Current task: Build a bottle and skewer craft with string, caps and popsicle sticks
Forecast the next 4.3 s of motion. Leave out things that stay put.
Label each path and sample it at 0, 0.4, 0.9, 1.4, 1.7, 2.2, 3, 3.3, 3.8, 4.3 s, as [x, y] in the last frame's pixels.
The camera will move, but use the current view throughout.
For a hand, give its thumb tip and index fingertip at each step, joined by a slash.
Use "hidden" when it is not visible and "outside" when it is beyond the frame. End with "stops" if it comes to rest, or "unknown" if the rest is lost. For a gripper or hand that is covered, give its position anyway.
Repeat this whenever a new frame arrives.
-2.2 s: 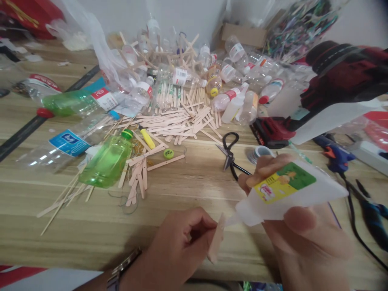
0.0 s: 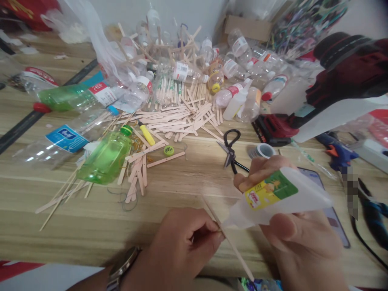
white glue bottle with yellow-green label: [276, 198] [277, 200] [285, 202] [287, 198] [289, 194] [294, 192] [288, 177] [288, 183] [289, 186] [289, 190]
popsicle stick propeller on a skewer: [224, 232] [224, 231] [223, 231] [221, 231] [219, 231] [217, 222] [210, 212] [209, 212] [212, 216] [214, 220]
left hand: [218, 232]/[214, 248] [218, 230]/[212, 246] [217, 228]/[212, 246] [219, 227]/[214, 244] [219, 227]/[214, 244] [215, 224]/[212, 251] [211, 212]/[212, 229] [211, 210]/[208, 238] [219, 211]/[211, 229] [218, 217]/[212, 229]
right hand: [284, 223]/[260, 182] [280, 230]/[262, 186] [300, 241]/[269, 182] [298, 233]/[271, 177] [300, 228]/[276, 174] [296, 221]/[274, 169] [299, 203]/[277, 158] [309, 213]/[283, 162] unknown

